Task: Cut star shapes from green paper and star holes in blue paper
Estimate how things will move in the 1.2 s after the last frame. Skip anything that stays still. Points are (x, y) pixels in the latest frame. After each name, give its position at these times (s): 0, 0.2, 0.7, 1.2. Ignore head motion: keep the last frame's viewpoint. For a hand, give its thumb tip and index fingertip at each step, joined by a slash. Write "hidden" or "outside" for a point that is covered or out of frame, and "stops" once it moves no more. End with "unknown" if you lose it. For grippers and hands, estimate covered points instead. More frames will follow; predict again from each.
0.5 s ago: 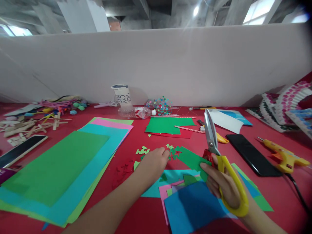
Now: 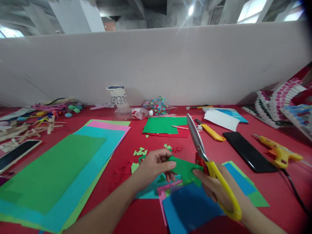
yellow-handled scissors: hidden (212, 163) (199, 169) (197, 181)
small dark green paper piece: (185, 169) (186, 169) (158, 130) (161, 135)
left hand: (178, 160)/(173, 162) (181, 167)/(176, 165) (154, 139)/(154, 142) (159, 143)/(157, 145)

